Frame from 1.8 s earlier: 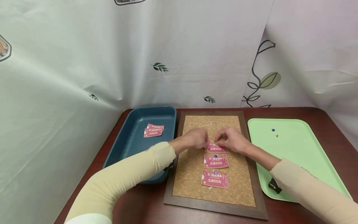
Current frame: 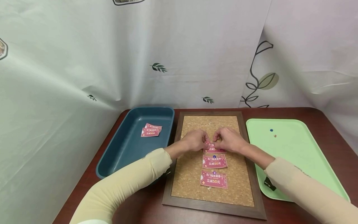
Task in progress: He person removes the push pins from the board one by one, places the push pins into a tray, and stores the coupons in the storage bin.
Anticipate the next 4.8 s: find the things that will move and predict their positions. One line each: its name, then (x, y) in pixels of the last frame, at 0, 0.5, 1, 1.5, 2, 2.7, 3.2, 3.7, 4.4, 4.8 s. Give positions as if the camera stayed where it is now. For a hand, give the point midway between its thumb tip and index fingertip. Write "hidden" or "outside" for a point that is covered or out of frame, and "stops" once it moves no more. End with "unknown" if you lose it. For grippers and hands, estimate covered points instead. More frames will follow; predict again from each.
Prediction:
pink coupon: (214, 148) (213, 148) (214, 148) (214, 148) (213, 148) (213, 148) (213, 148) (212, 145) (204, 137) (186, 128)
green push pin: (214, 142) (213, 142) (214, 142) (214, 142) (214, 142) (214, 142) (214, 142) (215, 139) (221, 136) (232, 132)
left hand: (206, 147) (206, 147) (206, 147) (206, 147) (206, 147) (206, 146) (206, 145) (205, 141) (196, 130) (178, 122)
right hand: (214, 145) (214, 145) (214, 144) (214, 144) (213, 144) (213, 144) (214, 144) (215, 142) (222, 139) (233, 135)

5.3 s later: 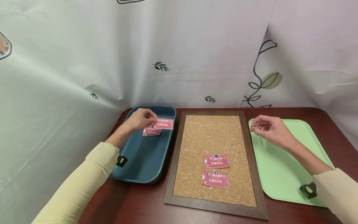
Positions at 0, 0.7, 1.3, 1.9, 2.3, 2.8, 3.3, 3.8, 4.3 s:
pink coupon: (163, 124) (151, 129) (149, 133) (150, 135) stops
green push pin: (251, 131) (271, 134) (276, 138) (277, 141) (279, 142) stops
left hand: (153, 120) (140, 126) (138, 130) (139, 132) (138, 130) (138, 127) (144, 122) (153, 110) (170, 110)
right hand: (252, 129) (275, 136) (279, 140) (279, 142) (280, 144) (282, 145) (283, 134) (267, 128) (248, 132)

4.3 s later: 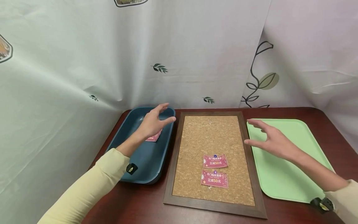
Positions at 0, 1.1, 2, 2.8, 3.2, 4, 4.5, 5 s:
left hand: (169, 111) (198, 132) (206, 152) (207, 160) stops
right hand: (246, 131) (218, 149) (214, 157) stops

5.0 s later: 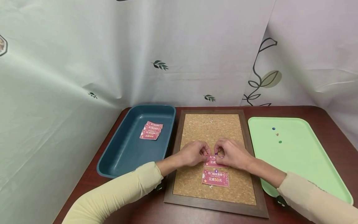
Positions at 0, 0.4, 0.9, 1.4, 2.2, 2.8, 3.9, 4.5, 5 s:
pink coupon: (215, 161) (215, 161) (215, 159) (213, 154) (191, 137) (158, 131) (150, 136) stops
blue push pin: (216, 154) (216, 152) (219, 147) (224, 141) (236, 140) (253, 140) (270, 142) (280, 144) (284, 148)
left hand: (207, 159) (207, 158) (206, 155) (204, 149) (179, 132) (147, 124) (138, 131) (138, 130) (138, 125)
right hand: (216, 157) (216, 156) (219, 150) (224, 144) (236, 142) (253, 140) (271, 144) (280, 146) (285, 149)

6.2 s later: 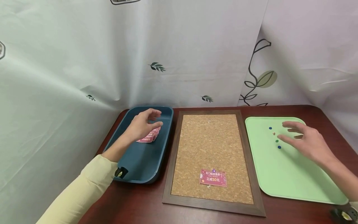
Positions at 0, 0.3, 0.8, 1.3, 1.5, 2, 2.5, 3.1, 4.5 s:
left hand: (157, 119) (167, 121) (179, 128) (188, 140) (192, 144) (198, 158) (201, 169) (202, 173) (202, 174)
right hand: (281, 131) (272, 126) (249, 134) (231, 147) (227, 154) (218, 163) (214, 170) (211, 174) (214, 174)

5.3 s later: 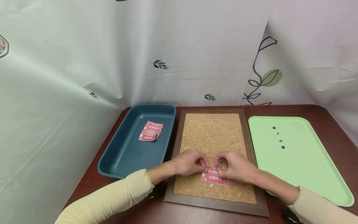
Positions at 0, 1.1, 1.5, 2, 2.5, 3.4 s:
pink coupon: (215, 177) (182, 137) (160, 130) (147, 131) (146, 136) (147, 139)
purple push pin: (216, 167) (244, 148) (261, 148) (273, 149) (278, 150) (282, 153)
left hand: (205, 173) (172, 133) (150, 126) (137, 127) (136, 131) (138, 133)
right hand: (217, 171) (245, 152) (263, 149) (276, 151) (281, 153) (283, 155)

